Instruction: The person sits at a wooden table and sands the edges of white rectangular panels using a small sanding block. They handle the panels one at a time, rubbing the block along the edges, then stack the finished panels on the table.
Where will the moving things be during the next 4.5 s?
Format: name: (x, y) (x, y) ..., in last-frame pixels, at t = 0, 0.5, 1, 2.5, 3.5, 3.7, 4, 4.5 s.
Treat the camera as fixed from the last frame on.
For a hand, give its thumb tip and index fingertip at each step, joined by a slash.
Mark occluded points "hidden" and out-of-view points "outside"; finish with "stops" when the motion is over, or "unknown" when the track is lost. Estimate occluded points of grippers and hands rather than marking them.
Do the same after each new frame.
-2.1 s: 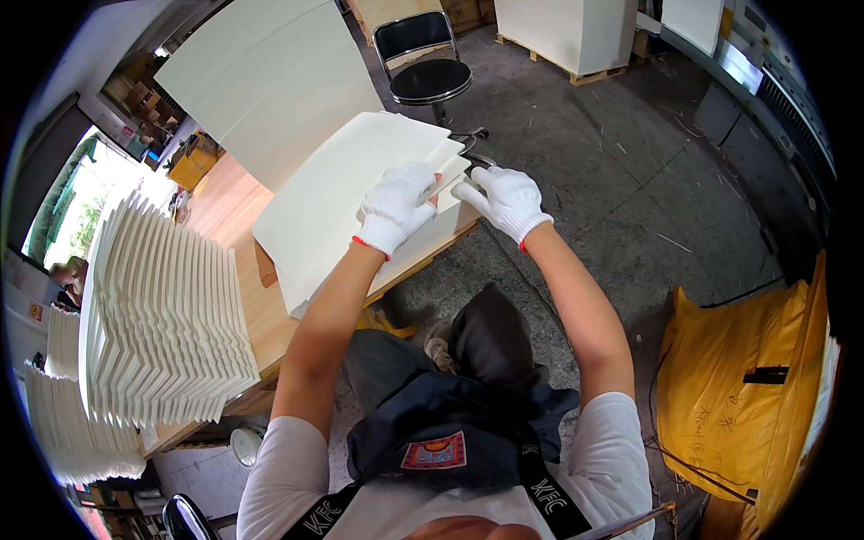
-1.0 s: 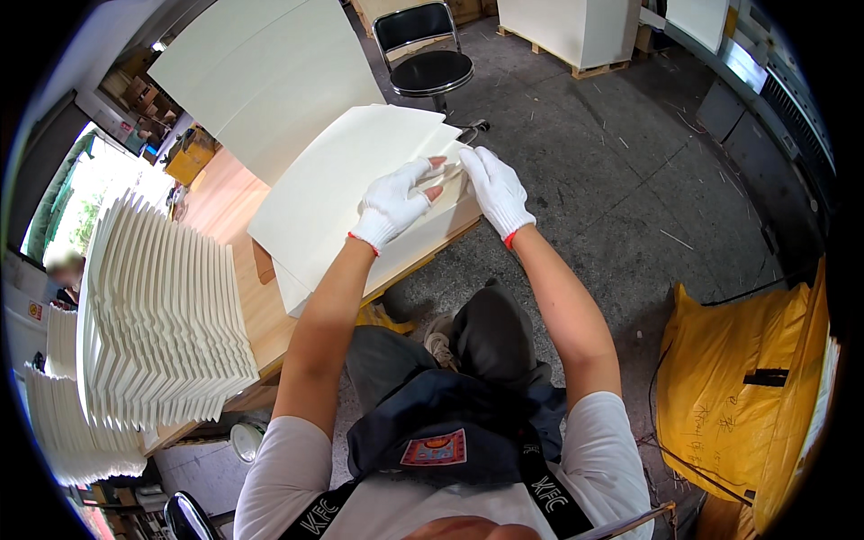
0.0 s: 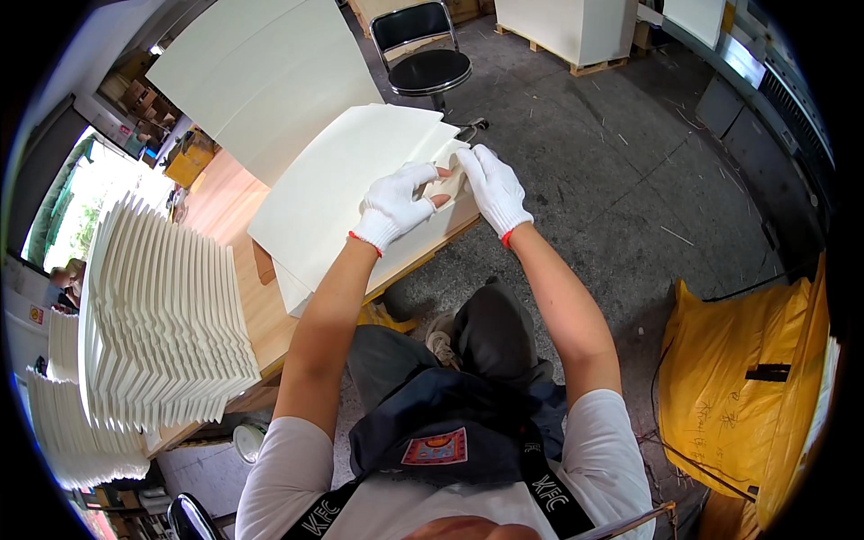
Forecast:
fanned bundle of white sheets: (344, 190) (343, 190) (344, 190) (363, 224) (189, 228) (53, 259) (76, 276) (91, 289)
left hand: (438, 195)/(443, 175) (431, 188)/(443, 173) (440, 198)/(446, 174) (345, 322)/(346, 306) (189, 385)/(185, 358) (69, 395)/(62, 374) (75, 337)/(78, 328) (83, 345)/(82, 336)
right hand: (461, 154)/(470, 168) (461, 155)/(469, 166) (462, 156)/(469, 164) (406, 235)/(407, 229) (314, 286)/(300, 256) (105, 239)/(113, 220) (74, 260)/(88, 255) (134, 301)/(151, 303)

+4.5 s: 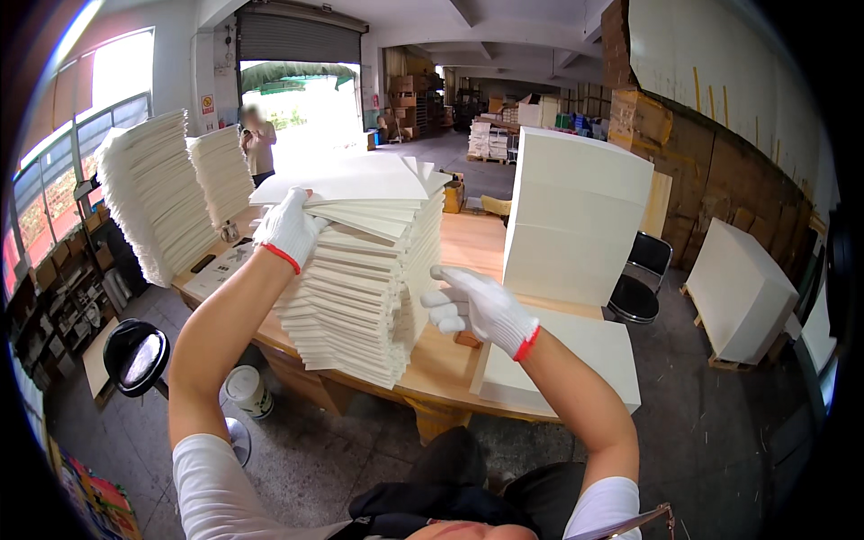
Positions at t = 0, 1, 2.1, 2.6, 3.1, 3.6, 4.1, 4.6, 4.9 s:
fanned bundle of white sheets: (354, 185) (373, 200) hidden hidden hidden hidden hidden hidden hidden
left hand: (303, 196)/(306, 191) (312, 287)/(319, 257) (608, 391)/(610, 384) (608, 392)/(617, 382) (615, 389)/(623, 378) (613, 394)/(619, 383) (611, 395)/(618, 385) (614, 388)/(623, 382) (614, 388)/(625, 382)
right hand: (451, 264)/(433, 273) (611, 371)/(595, 372) (628, 385)/(639, 389) (645, 377)/(635, 388) (643, 379)/(635, 389) (643, 379)/(636, 387) (642, 379)/(635, 388) (644, 377)/(634, 391) (643, 389)/(638, 404)

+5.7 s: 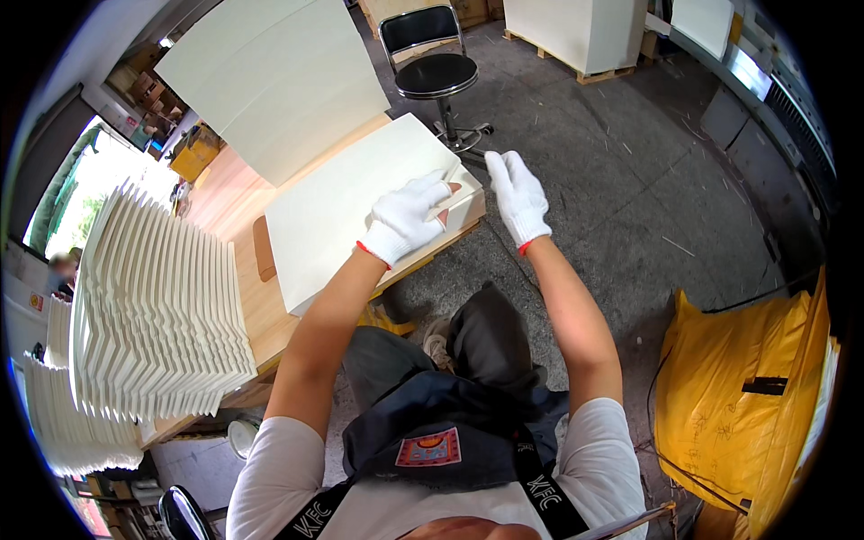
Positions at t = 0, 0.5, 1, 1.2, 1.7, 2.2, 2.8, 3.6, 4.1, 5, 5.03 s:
right hand: (485, 161)/(495, 176) (461, 191)/(482, 181) (468, 160)/(471, 175) (468, 161)/(471, 173) (466, 170)/(465, 168) (467, 169)/(469, 170) (466, 166)/(472, 173) (482, 165)/(494, 177) (462, 188)/(481, 181) (467, 167)/(473, 177) (466, 167)/(472, 177)

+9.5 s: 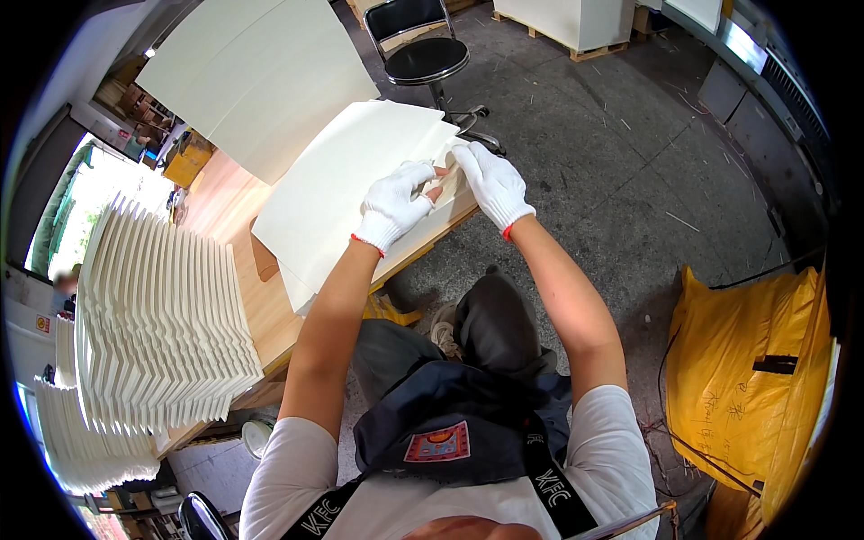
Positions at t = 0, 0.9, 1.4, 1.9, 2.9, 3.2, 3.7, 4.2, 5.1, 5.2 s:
fanned bundle of white sheets: (344, 189) (347, 189) (347, 188) (347, 190) (379, 197) (425, 249) (419, 236) (49, 285) (72, 319) (71, 323)
left hand: (435, 191)/(442, 173) (438, 192)/(444, 174) (442, 197)/(445, 171) (432, 191)/(446, 166) (359, 306)/(357, 290) (315, 322)/(357, 296) (350, 316)/(339, 293) (84, 396)/(71, 386) (67, 359)/(70, 349) (66, 362)/(68, 351)
right hand: (459, 153)/(463, 153) (458, 156)/(466, 160) (461, 154)/(468, 162) (478, 134)/(471, 135) (407, 213)/(408, 202) (502, 265)/(490, 257) (465, 328)/(468, 293) (110, 268)/(99, 227) (167, 186)/(193, 192) (192, 178)/(216, 189)

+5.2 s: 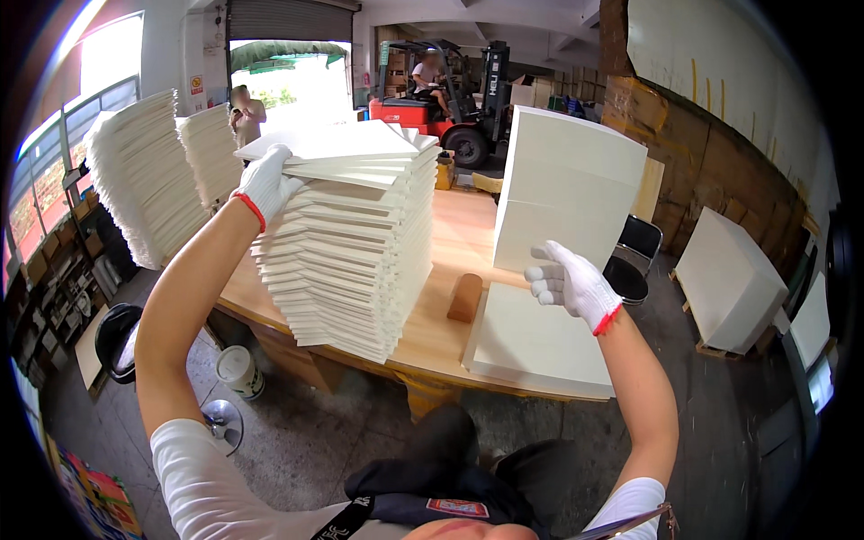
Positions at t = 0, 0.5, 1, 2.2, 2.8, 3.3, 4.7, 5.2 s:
left hand: (287, 148)/(290, 146) (295, 151)/(297, 147) (246, 192)/(260, 181) (593, 376)/(598, 367) (595, 375)/(603, 364) (598, 371)/(607, 359) (599, 369)/(607, 367) (596, 382)/(608, 372)
right hand: (550, 241)/(535, 254) (568, 286)/(550, 296) (621, 326)/(602, 332) (613, 377)/(623, 382) (629, 361)/(619, 372) stops

